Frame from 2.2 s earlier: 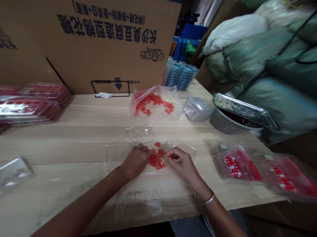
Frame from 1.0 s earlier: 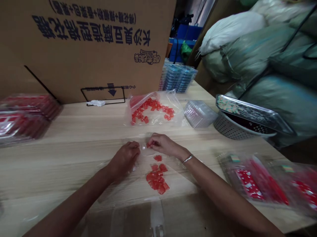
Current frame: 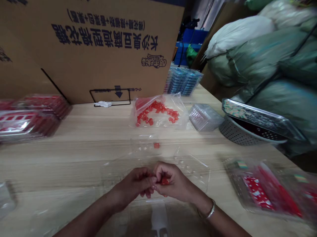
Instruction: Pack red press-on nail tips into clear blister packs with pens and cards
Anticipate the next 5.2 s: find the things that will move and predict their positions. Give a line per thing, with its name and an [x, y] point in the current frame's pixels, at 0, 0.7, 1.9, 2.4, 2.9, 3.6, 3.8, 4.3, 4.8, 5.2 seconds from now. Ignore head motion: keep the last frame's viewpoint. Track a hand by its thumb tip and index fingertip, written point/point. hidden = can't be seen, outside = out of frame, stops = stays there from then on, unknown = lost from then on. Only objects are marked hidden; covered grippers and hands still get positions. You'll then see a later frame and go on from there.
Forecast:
red nail tip: [157, 180] [153, 184] [144, 179] [149, 145] [153, 147] stops
red nail tip: hidden hidden hidden hidden [149, 122] [136, 175] [140, 147] [141, 148] stops
left hand: [160, 179]/[154, 186] [155, 196]/[153, 191] [150, 170]/[145, 183] [138, 163]/[139, 153] [136, 165]/[139, 154] [135, 174]/[136, 176] [133, 158]/[139, 149] [133, 158]/[139, 149] [138, 136]/[139, 132] [132, 145]/[134, 142]
right hand: [153, 186]/[160, 183] [159, 189]/[158, 189] [147, 186]/[147, 186] [151, 149]/[151, 149] [152, 125]/[151, 125] [137, 177]/[139, 173] [143, 148]/[141, 151] [143, 145]/[142, 145] [151, 128]/[147, 129] [147, 125]/[146, 125]

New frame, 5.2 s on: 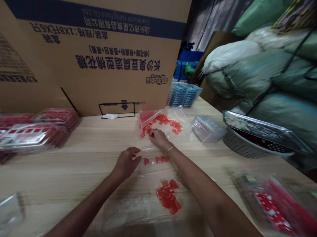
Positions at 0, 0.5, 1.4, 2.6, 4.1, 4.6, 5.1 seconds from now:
red nail tip: [151, 134] [143, 236] hidden hidden outside outside outside
left hand: [139, 157]/[140, 154] [147, 226]/[147, 222] unknown
right hand: [152, 136]/[151, 136] [145, 233]/[149, 220] unknown

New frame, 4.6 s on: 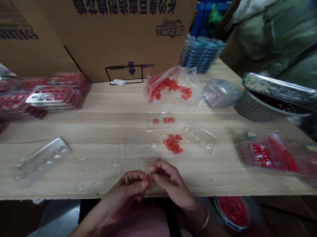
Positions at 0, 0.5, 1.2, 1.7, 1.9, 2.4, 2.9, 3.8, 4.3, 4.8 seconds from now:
red nail tip: [148, 180] [149, 171] [152, 150] [148, 120] stops
red nail tip: hidden hidden hidden hidden hidden hidden hidden [169, 145] [161, 168] [149, 176]
left hand: [147, 186]/[146, 192] [151, 176]/[148, 177] [157, 146]/[151, 157] [145, 119]/[148, 119] [146, 122]/[149, 124] [149, 124]/[150, 127] [149, 124]/[151, 126] [163, 145]/[168, 149] [163, 173]/[164, 166] [154, 184]/[148, 181]
right hand: [151, 181]/[151, 178] [150, 176]/[151, 170] [155, 158]/[152, 156] [152, 122]/[150, 122] [151, 124]/[149, 125] [151, 125]/[150, 127] [152, 127]/[151, 126] [172, 144]/[171, 146] [164, 168]/[164, 168] [157, 178]/[152, 182]

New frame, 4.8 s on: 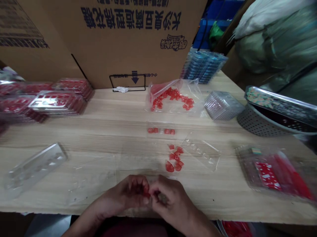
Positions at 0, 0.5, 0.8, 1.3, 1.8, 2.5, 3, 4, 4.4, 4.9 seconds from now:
red nail tip: [148, 194] [151, 183] [150, 171] [150, 155] stops
red nail tip: hidden hidden hidden hidden [172, 146] [142, 170] [144, 153] [147, 155] stops
red nail tip: hidden hidden hidden hidden hidden hidden hidden [172, 155] [146, 170] [137, 186]
left hand: [152, 204]/[146, 200] [152, 186]/[147, 187] [149, 173]/[150, 173] [143, 166]/[147, 169] [143, 166]/[146, 170] [143, 172]/[141, 170] [143, 153]/[141, 157] [140, 158]/[140, 158] [147, 174]/[145, 174] [135, 193]/[134, 184]
right hand: [156, 196]/[150, 201] [157, 186]/[153, 186] [155, 171]/[153, 176] [153, 158]/[151, 160] [169, 147]/[167, 151] [142, 178]/[140, 176] [146, 156]/[143, 156] [173, 155]/[170, 158] [146, 176]/[146, 172] [136, 194]/[136, 185]

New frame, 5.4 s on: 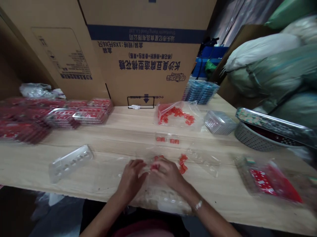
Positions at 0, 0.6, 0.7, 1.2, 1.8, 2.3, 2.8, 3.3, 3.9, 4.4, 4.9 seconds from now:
red nail tip: [154, 167] [152, 157] stops
red nail tip: hidden hidden [179, 170] [176, 168] [154, 184] [154, 189] [149, 163] [147, 158] [144, 155] [148, 174] [146, 157]
left hand: [146, 173]/[148, 172] [159, 168]/[161, 173] [172, 171]/[173, 176] [175, 169]/[175, 169] [155, 183]/[151, 186] [154, 191]/[151, 192] [142, 172]/[145, 169] [138, 170]/[142, 170] [144, 157]/[147, 153] [148, 174]/[149, 175] [145, 156]/[147, 161]
right hand: [151, 171]/[151, 170] [186, 163]/[184, 166] [186, 171]/[183, 175] [181, 175]/[179, 174] [154, 188]/[159, 188] [152, 193]/[156, 189] [149, 166]/[150, 169] [146, 160]/[143, 158] [162, 161]/[158, 162] [148, 174]/[150, 176] [163, 164]/[165, 166]

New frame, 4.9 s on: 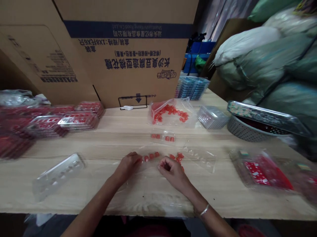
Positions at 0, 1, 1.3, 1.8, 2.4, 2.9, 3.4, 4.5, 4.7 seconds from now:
red nail tip: hidden hidden [173, 156] [179, 190] [177, 198] [176, 194] stops
red nail tip: hidden hidden hidden hidden hidden [186, 170] [168, 196] stops
red nail tip: hidden hidden hidden hidden hidden [176, 165] [160, 195] [162, 202] [163, 213]
left hand: [140, 160]/[142, 164] [142, 159]/[146, 160] [133, 176]/[135, 164] [154, 200]/[158, 200] [152, 188]/[157, 191] [173, 168]/[177, 168] [162, 194]/[164, 198] [163, 207]/[166, 206] [165, 215]/[168, 214]
right hand: [159, 166]/[161, 169] [176, 151]/[173, 152] [172, 159]/[169, 161] [182, 194]/[182, 199] [183, 207]/[180, 210] [185, 175]/[184, 177] [172, 198]/[169, 201] [166, 206]/[163, 212] [169, 213]/[166, 220]

